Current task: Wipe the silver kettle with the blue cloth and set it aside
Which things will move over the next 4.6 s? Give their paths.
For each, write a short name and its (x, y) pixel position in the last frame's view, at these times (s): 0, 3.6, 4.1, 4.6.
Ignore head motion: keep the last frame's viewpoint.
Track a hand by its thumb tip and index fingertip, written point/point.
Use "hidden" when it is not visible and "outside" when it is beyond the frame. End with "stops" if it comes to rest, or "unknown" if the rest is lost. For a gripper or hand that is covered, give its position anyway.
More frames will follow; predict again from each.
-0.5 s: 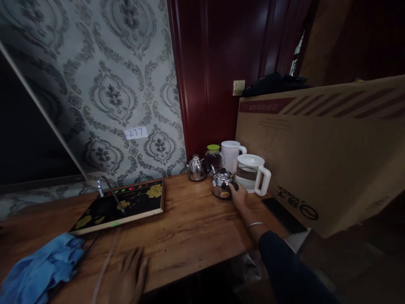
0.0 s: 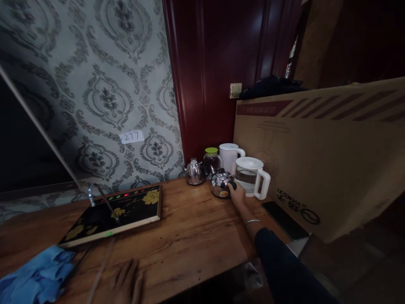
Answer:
left hand: (139, 276)/(139, 266) outside unknown

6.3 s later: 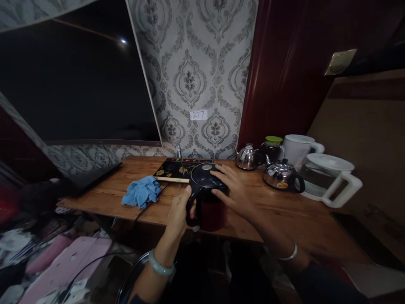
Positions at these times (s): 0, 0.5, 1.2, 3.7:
red and black electric kettle: (209, 203) (209, 204) (201, 214) (200, 189)
round black kettle lid with steel underside: (208, 176) (206, 175) (185, 181) (105, 196)
left hand: (189, 186)/(195, 207) (189, 188)/(197, 205) (177, 198)/(176, 188) unknown
right hand: (212, 189)/(209, 173) (217, 178)/(211, 170) (210, 176)/(202, 180) (193, 205)/(195, 204)

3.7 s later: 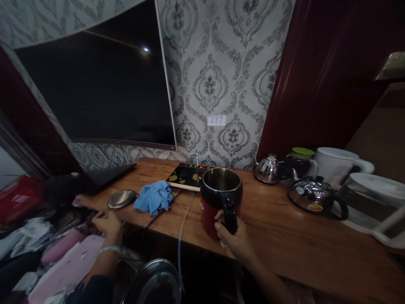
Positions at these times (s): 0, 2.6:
red and black electric kettle: (221, 203) (208, 199)
right hand: (214, 222)/(215, 220) (228, 202)/(225, 192)

